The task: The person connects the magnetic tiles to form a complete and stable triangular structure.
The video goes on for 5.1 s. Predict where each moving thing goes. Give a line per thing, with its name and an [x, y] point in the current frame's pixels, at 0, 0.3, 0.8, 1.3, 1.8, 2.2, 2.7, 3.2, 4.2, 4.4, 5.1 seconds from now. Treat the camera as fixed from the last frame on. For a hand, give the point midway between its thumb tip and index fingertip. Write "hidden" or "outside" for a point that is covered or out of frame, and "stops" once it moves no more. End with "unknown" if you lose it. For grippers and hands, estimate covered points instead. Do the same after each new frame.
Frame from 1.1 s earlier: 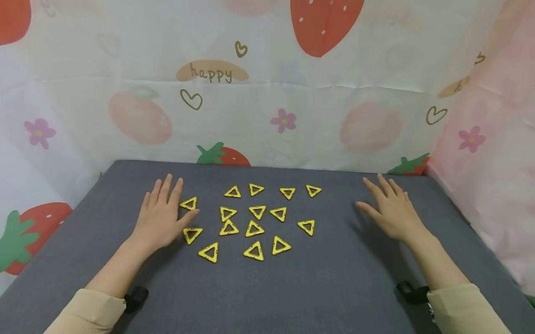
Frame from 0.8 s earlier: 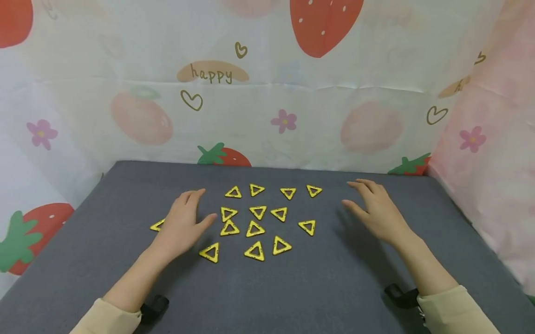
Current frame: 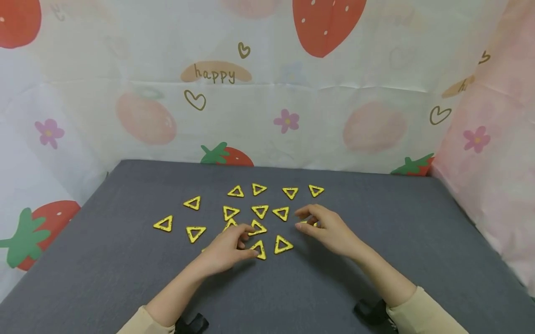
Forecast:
yellow and red triangular magnetic tile: [283, 245] [283, 245] [283, 245] [283, 245] [282, 245] [284, 247] [284, 253] [285, 271] stops
right hand: [290, 217] [282, 227] [275, 235] [273, 235] [274, 239] [277, 241] [278, 242] [280, 258] stops

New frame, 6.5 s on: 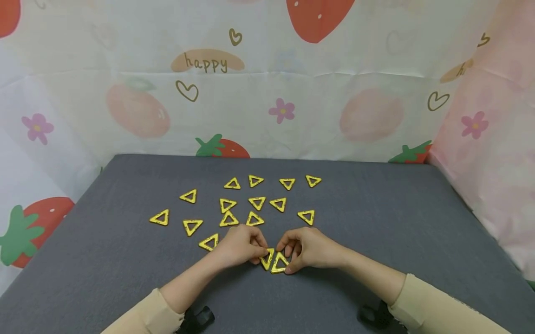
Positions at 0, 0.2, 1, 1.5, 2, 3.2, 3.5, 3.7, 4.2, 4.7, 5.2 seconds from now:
left hand: [264, 246] [266, 247] [267, 255] [268, 261] stops
right hand: [277, 256] [277, 256] [277, 256] [277, 256] [277, 256] [302, 207] [301, 211] [302, 212] stops

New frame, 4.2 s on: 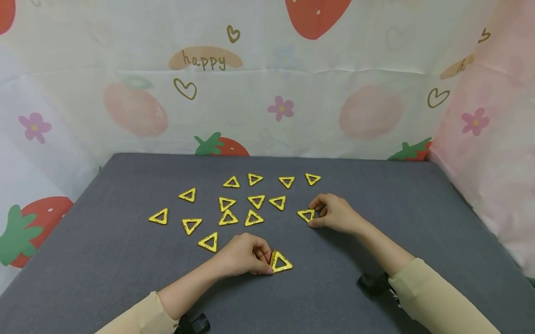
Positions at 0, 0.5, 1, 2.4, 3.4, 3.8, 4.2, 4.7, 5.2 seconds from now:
yellow and red triangular magnetic tile: [307, 215] [307, 216] [308, 216] [290, 246] [285, 253] [284, 254] [283, 255] stops
right hand: [303, 213] [304, 214] [305, 212] [287, 239] [281, 248] [280, 249] stops

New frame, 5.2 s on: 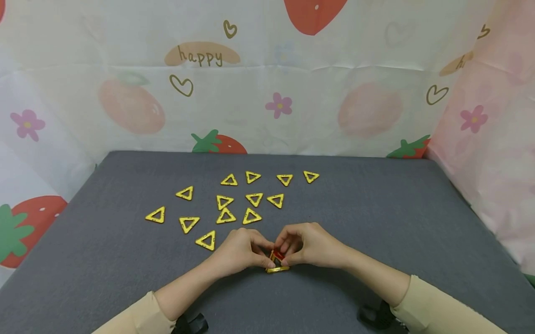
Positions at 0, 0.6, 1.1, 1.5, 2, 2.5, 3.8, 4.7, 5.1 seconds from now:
right hand: [275, 251] [275, 250] [276, 252] [277, 252] [275, 243] [276, 226] [273, 201] [275, 200] [272, 204]

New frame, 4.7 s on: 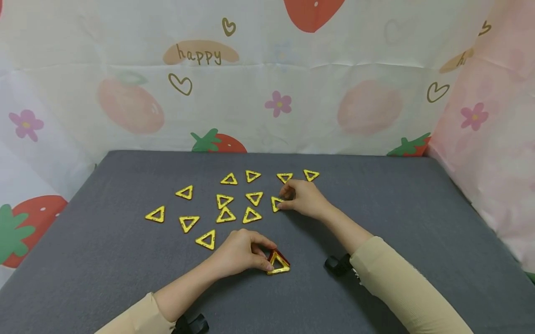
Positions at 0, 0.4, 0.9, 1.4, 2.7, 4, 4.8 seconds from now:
yellow and red triangular magnetic tile: [277, 203] [278, 203] [279, 203] [284, 206] [281, 266] stops
right hand: [275, 199] [272, 203] [275, 197] [277, 204] [280, 259] stops

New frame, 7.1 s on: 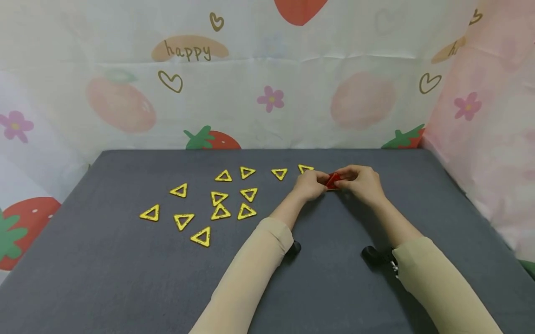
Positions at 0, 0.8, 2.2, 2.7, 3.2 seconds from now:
left hand: [321, 181] [321, 183] [256, 187] [215, 216] [211, 226]
right hand: [329, 176] [329, 177] [297, 176] [259, 193] [241, 204]

